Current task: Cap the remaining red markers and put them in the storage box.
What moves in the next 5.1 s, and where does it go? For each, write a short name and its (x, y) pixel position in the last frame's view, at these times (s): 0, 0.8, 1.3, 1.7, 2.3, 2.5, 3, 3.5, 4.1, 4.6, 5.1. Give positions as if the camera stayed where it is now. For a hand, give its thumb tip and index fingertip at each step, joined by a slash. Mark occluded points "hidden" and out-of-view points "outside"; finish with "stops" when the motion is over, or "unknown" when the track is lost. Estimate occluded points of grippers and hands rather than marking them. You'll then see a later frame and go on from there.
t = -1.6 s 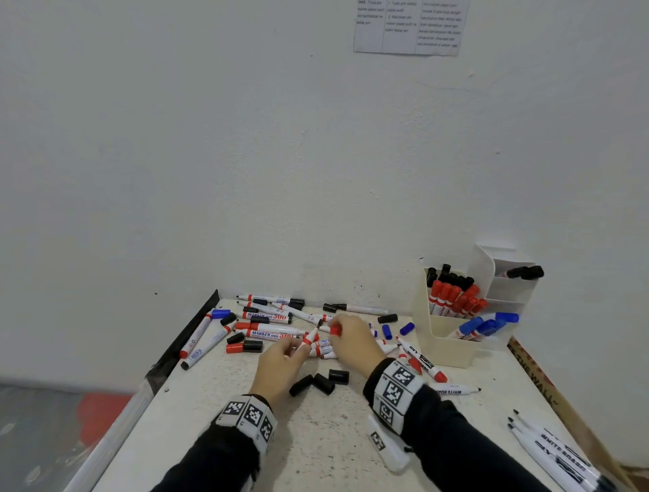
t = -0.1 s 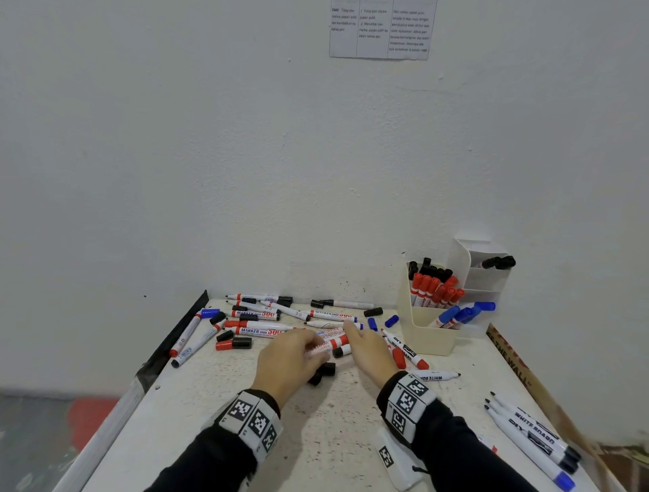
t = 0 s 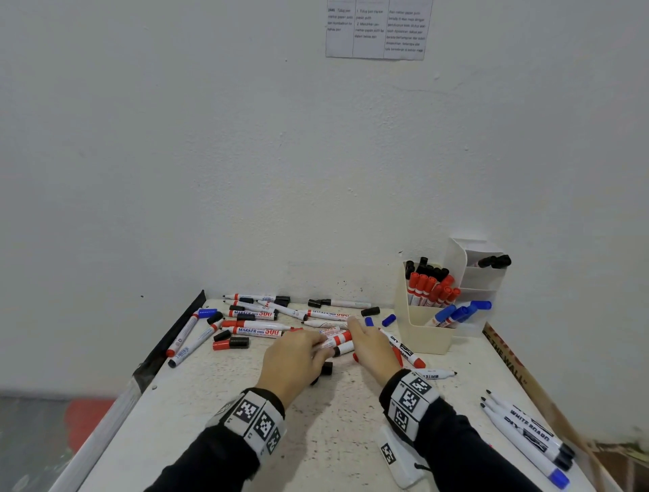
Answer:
red whiteboard marker: (328, 344) (383, 341) (462, 299) (450, 289) (454, 260) (457, 256) (437, 278) (441, 242) (419, 275) hidden hidden
red marker cap: (344, 337) (392, 318) (487, 272) (474, 263) (477, 238) (482, 234) (451, 255) (463, 220) (428, 257) hidden hidden
red whiteboard marker: hidden (402, 361) (402, 361) (402, 361) (402, 361) (390, 351) (369, 357) (329, 318) (288, 325) stops
left hand: (333, 340)/(329, 335) (394, 331)/(401, 346) (440, 408)/(445, 397) (399, 378)/(393, 366) (381, 374)/(374, 355) (379, 372)/(367, 359) (365, 364)/(355, 365) (319, 329)/(329, 343) (285, 333)/(290, 341) (278, 337)/(284, 339) (280, 334)/(281, 329)
right hand: (351, 316)/(356, 342) (387, 297)/(394, 319) (478, 268)/(476, 272) (466, 261)/(464, 260) (472, 234)/(468, 232) (477, 232)/(473, 229) (447, 252)/(449, 248) (462, 221)/(462, 212) (428, 251)/(424, 252) (414, 279)/(412, 275) (368, 335)/(361, 333)

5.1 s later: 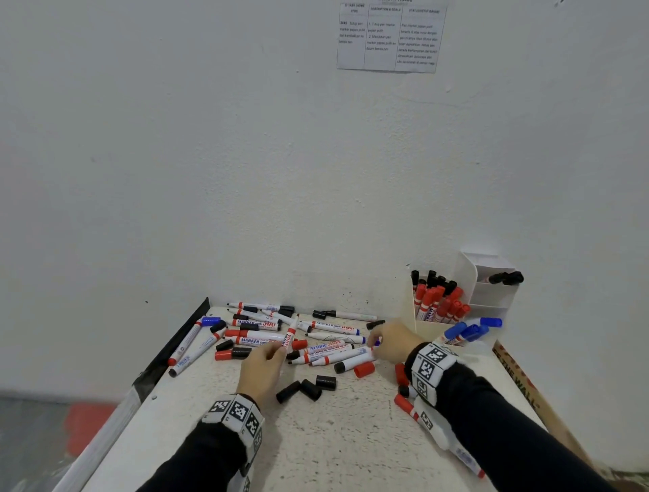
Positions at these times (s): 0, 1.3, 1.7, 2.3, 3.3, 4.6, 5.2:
red whiteboard marker: (287, 340) (254, 347) (262, 347) (272, 346) (353, 341) (432, 299) (423, 304)
red marker cap: (299, 345) (307, 334) (307, 310) (296, 334) (366, 323) (438, 278) (423, 290)
capped red marker: (439, 436) hidden hidden hidden hidden (425, 435) (402, 386)
left hand: (283, 346)/(284, 341) (253, 349)/(259, 350) (268, 352)/(266, 340) (281, 352)/(283, 341) (347, 331)/(357, 353) (383, 409)/(397, 399) (375, 368)/(378, 372)
right hand: (373, 350)/(366, 348) (300, 340)/(298, 336) (301, 310)/(301, 303) (294, 319)/(301, 335) (362, 300)/(371, 324) (434, 275)/(431, 274) (424, 295)/(420, 289)

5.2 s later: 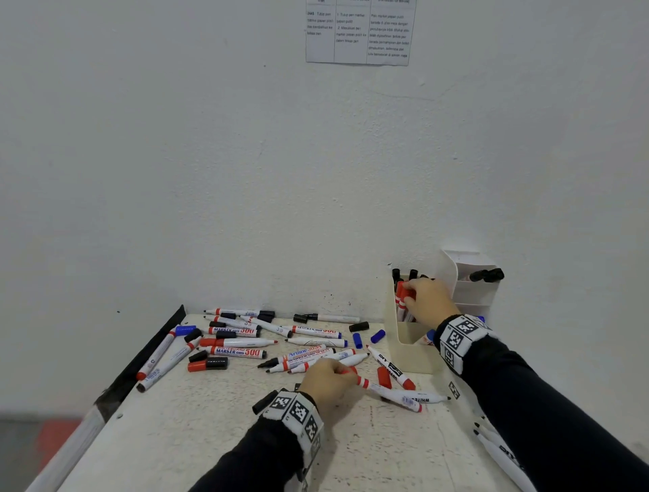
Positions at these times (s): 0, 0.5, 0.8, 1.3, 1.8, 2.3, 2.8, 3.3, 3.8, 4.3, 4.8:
capped red marker: (383, 392) (352, 382) (334, 347) (349, 368) (339, 365) (332, 365) (316, 366) (305, 359) (310, 360) (383, 286) (416, 286)
left hand: (356, 373)/(358, 378) (325, 330)/(331, 338) (341, 331)/(350, 337) (349, 364)/(346, 367) (353, 360)/(343, 388) (340, 365)/(335, 368) (325, 362)/(322, 363) (310, 354)/(307, 357) (317, 349)/(317, 375) (299, 357)/(302, 353) (293, 372)/(294, 365)
right hand: (404, 295)/(401, 289) (400, 295)/(391, 288) (352, 339)/(339, 318) (354, 380)/(355, 373) (356, 360)/(354, 371) (337, 371)/(342, 361) (327, 343)/(333, 354) (324, 323)/(332, 355) (321, 326)/(328, 349) (387, 258)/(386, 258) (422, 256)/(418, 259)

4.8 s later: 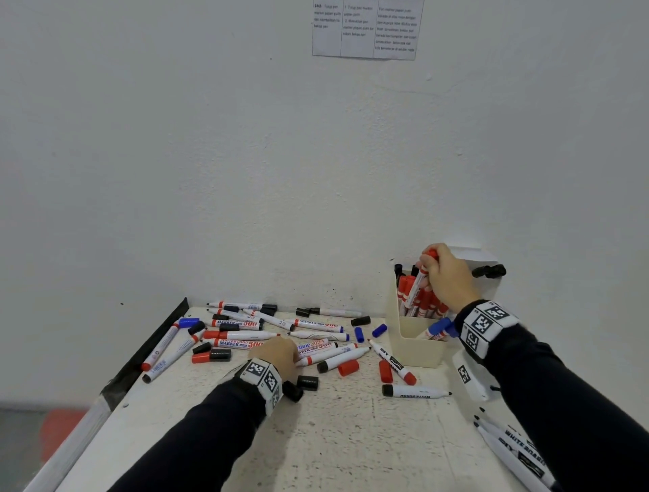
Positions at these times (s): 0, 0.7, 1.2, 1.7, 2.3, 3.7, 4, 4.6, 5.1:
capped red marker: (419, 281) (430, 263) (426, 285) hidden hidden hidden hidden hidden hidden
red whiteboard marker: (327, 354) (327, 354) (327, 354) (320, 334) (238, 304) (181, 369) (175, 357) (178, 354) (205, 353)
red marker cap: (201, 358) (201, 358) (201, 358) (201, 358) (201, 358) (201, 358) (200, 356) (209, 331) (240, 321)
left hand: (296, 364)/(297, 358) (292, 353)/(289, 348) (297, 357)/(289, 351) (298, 310)/(298, 313) (240, 297)/(249, 294) (180, 349)/(184, 354) (174, 350)/(186, 359) (175, 351)/(185, 350) (201, 352)/(209, 339)
right hand: (425, 252)/(422, 254) (439, 237)/(433, 236) (431, 266)/(432, 261) (432, 282)/(429, 285) (412, 285)/(405, 280) (237, 327)/(227, 327) (202, 357)/(190, 361) (206, 335)/(199, 336) (244, 321)/(230, 320)

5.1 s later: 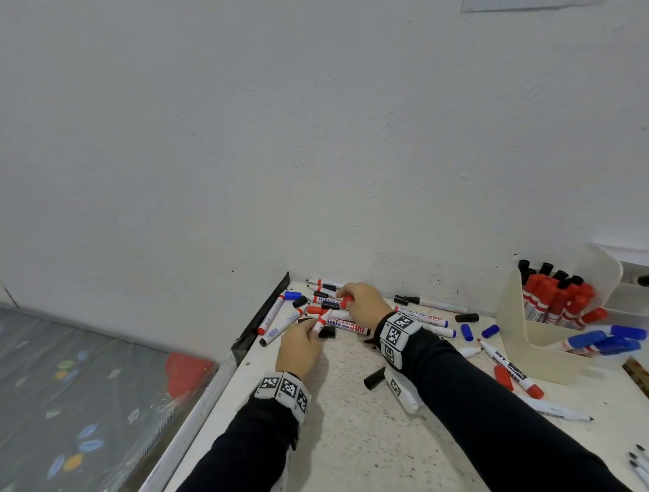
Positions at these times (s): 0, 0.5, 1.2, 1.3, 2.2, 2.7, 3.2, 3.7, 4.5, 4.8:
red whiteboard marker: (317, 328) (333, 331) (382, 321) (389, 321) (477, 280) (556, 278) (540, 296) hidden hidden hidden
red marker cap: (346, 301) (350, 314) (398, 308) (403, 308) (502, 252) (576, 249) (548, 274) hidden hidden hidden
black whiteboard marker: (281, 327) (281, 327) (281, 327) (281, 327) (281, 327) (281, 327) (294, 323) (322, 341) (329, 351) (326, 347)
left hand: (313, 326)/(317, 314) (336, 342)/(335, 322) (383, 316)/(384, 332) (393, 315)/(392, 340) (348, 322)/(340, 307) (304, 330)/(299, 314) (289, 334)/(284, 327) (317, 331)/(318, 330) (329, 336)/(321, 331) (325, 335)/(317, 329)
right hand: (351, 302)/(336, 299) (343, 295)/(360, 318) (401, 287)/(409, 308) (403, 287)/(412, 308) (496, 251)/(490, 250) (575, 252)/(574, 246) (551, 279)/(551, 267) (545, 284)/(544, 286) (525, 299)/(533, 281) (514, 299)/(534, 271)

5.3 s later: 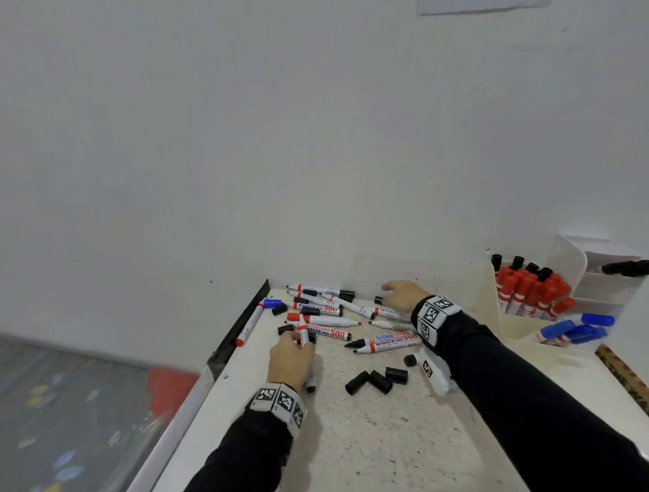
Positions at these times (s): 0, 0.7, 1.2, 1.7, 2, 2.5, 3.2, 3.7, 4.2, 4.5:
black whiteboard marker: (306, 355) (302, 352) (309, 329) (330, 344) (334, 348) (346, 348) (390, 344) (424, 365) (418, 376) (475, 297)
black marker cap: (379, 300) (380, 286) (380, 275) (360, 308) (366, 317) (365, 332) (401, 325) (424, 320) (422, 320) (483, 269)
left hand: (309, 336)/(304, 333) (310, 337)/(304, 331) (308, 331)/(319, 330) (339, 350)/(339, 333) (340, 352)/(341, 338) (348, 348)/(350, 330) (376, 333)/(382, 336) (401, 328)/(412, 356) (409, 334)/(420, 352) (358, 335)/(354, 327)
right hand: (386, 299)/(384, 286) (372, 310)/(382, 315) (378, 278)/(377, 264) (363, 310)/(356, 299) (370, 320)/(363, 309) (365, 320)/(369, 330) (406, 303)/(413, 329) (422, 294)/(432, 322) (416, 299)/(428, 323) (482, 259)/(476, 265)

